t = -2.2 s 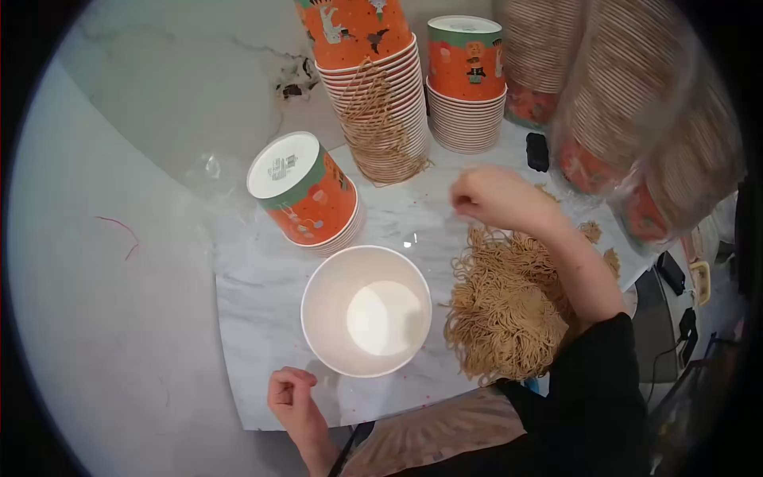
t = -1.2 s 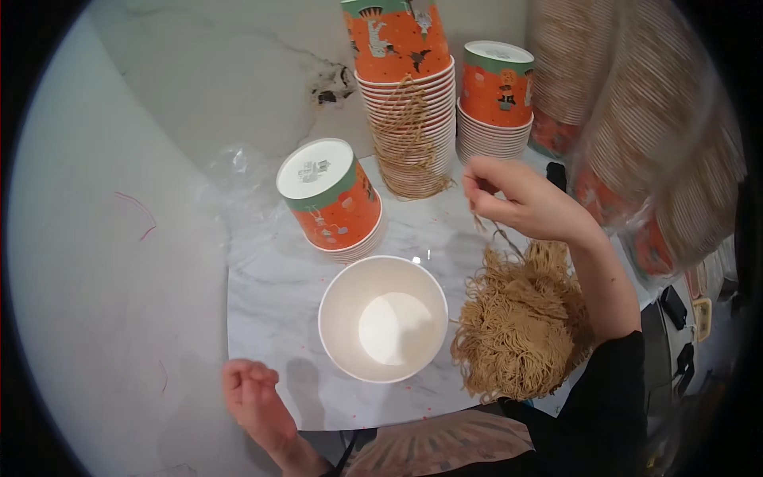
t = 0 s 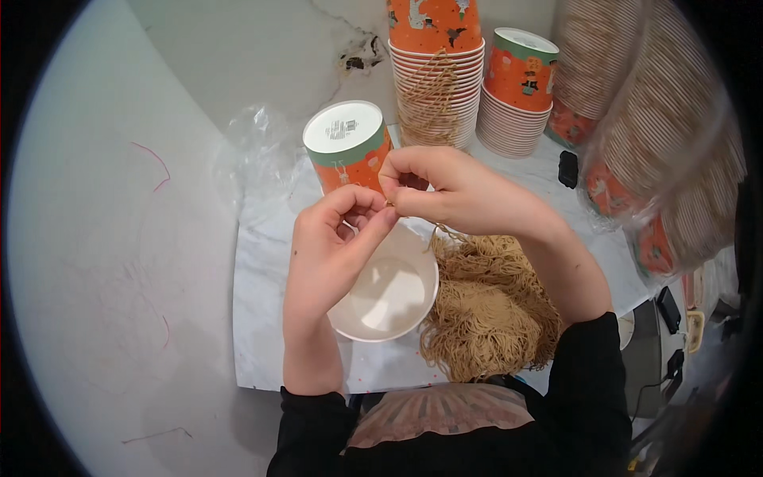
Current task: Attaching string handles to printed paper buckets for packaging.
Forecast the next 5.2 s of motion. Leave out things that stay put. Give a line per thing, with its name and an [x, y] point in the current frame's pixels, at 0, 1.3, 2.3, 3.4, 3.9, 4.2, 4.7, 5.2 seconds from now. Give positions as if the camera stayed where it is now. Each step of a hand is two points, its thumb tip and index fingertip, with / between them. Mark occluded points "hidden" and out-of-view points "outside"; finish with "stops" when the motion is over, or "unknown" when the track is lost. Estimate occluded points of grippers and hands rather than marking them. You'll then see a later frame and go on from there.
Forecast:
orange printed paper bucket: [385, 290] [385, 290] [385, 290] [378, 234] [422, 209] [423, 212] [417, 235] [415, 265]
tan string handle: [429, 229] [376, 285] [397, 257] [549, 105] [418, 196] [422, 198] [425, 193] [424, 215]
left hand: [393, 214]/[388, 211] [347, 224]/[356, 221] [387, 203]/[365, 207] [426, 275]/[414, 261] [412, 229]/[400, 180] [417, 229]/[405, 183] [393, 213]/[408, 186] [407, 216]/[408, 215]
right hand: [396, 196]/[405, 198] [582, 206]/[579, 200] [387, 222]/[375, 194] [559, 108]/[555, 96] [435, 201]/[432, 186] [440, 202]/[435, 189] [441, 201]/[433, 187] [432, 208]/[425, 194]

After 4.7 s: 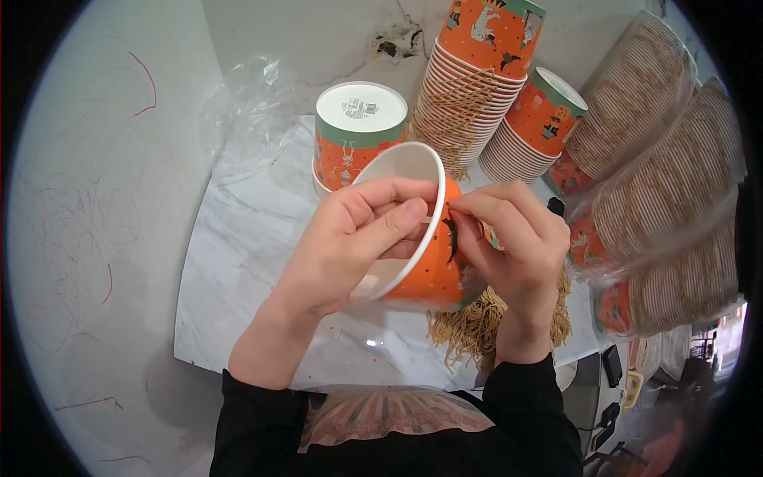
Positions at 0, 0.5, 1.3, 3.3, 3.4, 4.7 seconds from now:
orange printed paper bucket: [422, 244] [406, 274] [405, 320] [409, 302] stops
tan string handle: [451, 205] [441, 227] [418, 228] [388, 236] stops
left hand: [421, 219]/[437, 193] [422, 223]/[424, 222] [390, 225]/[389, 220] [355, 235]/[347, 227] [358, 232]/[351, 224] [380, 228]/[377, 231]
right hand: [461, 218]/[465, 203] [449, 221]/[450, 207] [439, 218]/[429, 206] [391, 213]/[387, 208] [391, 213]/[387, 206] [401, 232]/[401, 217]

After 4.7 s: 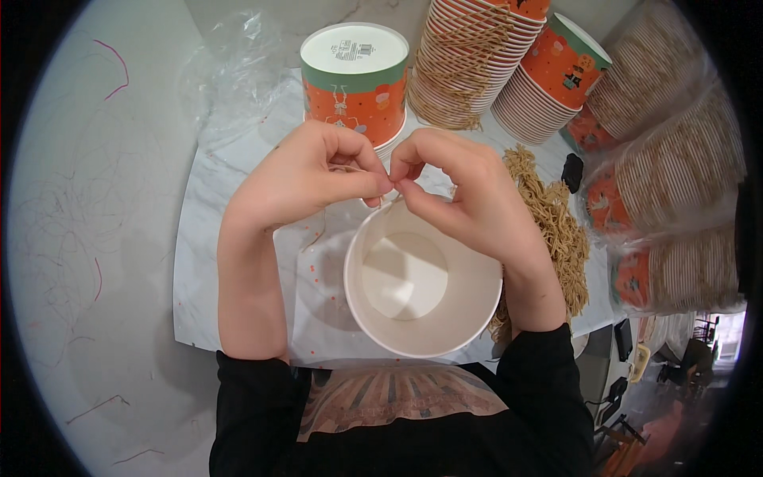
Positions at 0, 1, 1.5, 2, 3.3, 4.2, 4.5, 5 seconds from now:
orange printed paper bucket: [422, 279] [411, 267] [417, 257] [415, 255] stops
tan string handle: [392, 191] [381, 179] [398, 160] [397, 153] [394, 155] [397, 170] [391, 171] [376, 162]
left hand: [381, 185]/[378, 190] [384, 160]/[382, 156] [395, 150]/[393, 145] [387, 143]/[387, 136] [376, 169]/[372, 162] [382, 168]/[376, 155] [378, 163]/[372, 158] [358, 154]/[352, 153]
right hand: [406, 190]/[406, 172] [400, 169]/[404, 159] [409, 146]/[406, 148] [407, 136]/[404, 134] [403, 153]/[399, 154] [405, 166]/[405, 164] [399, 172]/[401, 167] [397, 168]/[402, 163]

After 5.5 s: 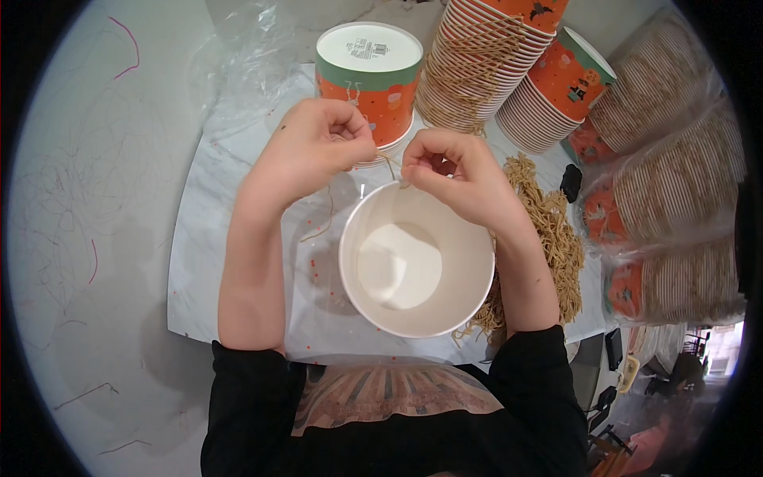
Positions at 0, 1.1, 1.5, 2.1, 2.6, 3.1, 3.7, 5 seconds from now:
orange printed paper bucket: [416, 260] [417, 267] [381, 261] [397, 259] stops
tan string handle: [387, 163] [399, 169] [403, 165] [401, 157] [398, 160] [386, 143] [352, 143] [407, 182]
left hand: [369, 148]/[365, 150] [390, 124]/[390, 122] [402, 127]/[397, 126] [409, 120]/[407, 123] [407, 117]/[396, 104] [383, 111]/[373, 96] [338, 114]/[330, 101] [326, 149]/[323, 156]
right hand: [412, 176]/[414, 175] [402, 155]/[396, 155] [406, 139]/[403, 152] [409, 130]/[401, 131] [402, 138]/[399, 139] [397, 155]/[395, 157] [405, 178]/[401, 182] [443, 130]/[447, 113]

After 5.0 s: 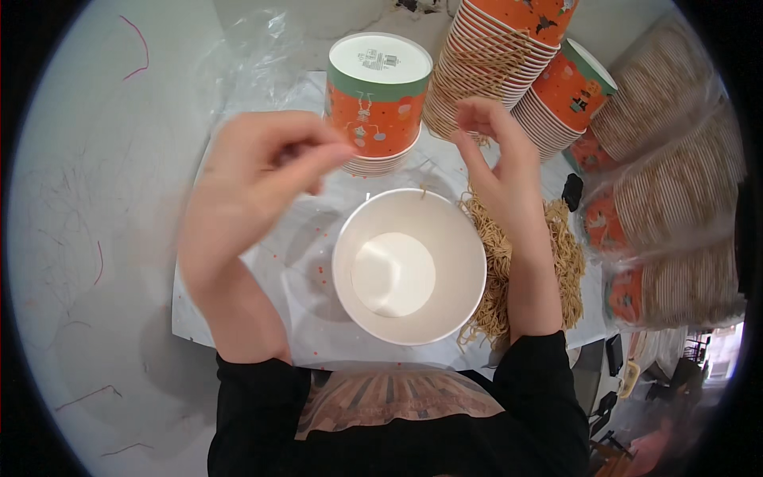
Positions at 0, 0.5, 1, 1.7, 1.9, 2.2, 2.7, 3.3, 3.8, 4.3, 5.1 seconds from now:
orange printed paper bucket: [409, 266] [409, 266] [409, 266] [414, 208] [450, 221] [453, 230] [449, 211] [445, 209] [443, 230] [432, 236] [415, 223]
tan string handle: [422, 191] [438, 181] [469, 190] [511, 170] [488, 219] [480, 211] [466, 219] [480, 197] [480, 177] [474, 167] [449, 179]
left hand: [343, 156]/[339, 163] [415, 174]/[407, 188] [444, 180]/[429, 207] [406, 278]/[427, 262] [428, 225]/[446, 200] [446, 230]/[462, 170] [438, 221]/[460, 137] [431, 209]/[434, 172] [446, 222]/[405, 196] [445, 194]/[428, 174] [424, 179]/[432, 171]
right hand: [454, 139]/[458, 123] [460, 188]/[460, 175] [451, 202]/[448, 186] [532, 184]/[532, 171] [516, 219]/[519, 207] [503, 216]/[511, 205] [485, 223]/[498, 211] [500, 208]/[506, 199] [505, 184]/[508, 174] [485, 195]/[493, 187] [460, 203]/[468, 190]

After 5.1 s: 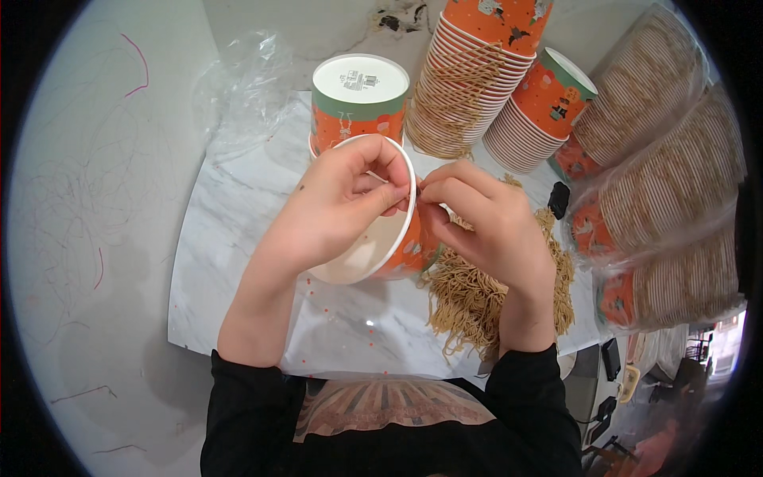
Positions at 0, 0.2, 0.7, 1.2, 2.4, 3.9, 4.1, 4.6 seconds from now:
orange printed paper bucket: [387, 233] [399, 228] [393, 239] [405, 234] [399, 272] [399, 275] [400, 280] [412, 314]
tan string handle: [418, 191] [421, 189] [412, 182] [414, 169] [405, 200] [408, 198] [405, 219] [402, 228]
left hand: [396, 192]/[403, 184] [394, 181]/[399, 174] [399, 175]/[403, 160] [408, 185]/[411, 134] [394, 198]/[388, 196] [384, 193]/[392, 190] [380, 216]/[385, 216] [387, 247]/[396, 243]
right hand: [431, 213]/[436, 200] [452, 196]/[445, 186] [412, 203]/[421, 184] [439, 191]/[444, 182] [424, 200]/[420, 195] [417, 190]/[411, 184] [411, 215]/[401, 211] [406, 218]/[403, 204]

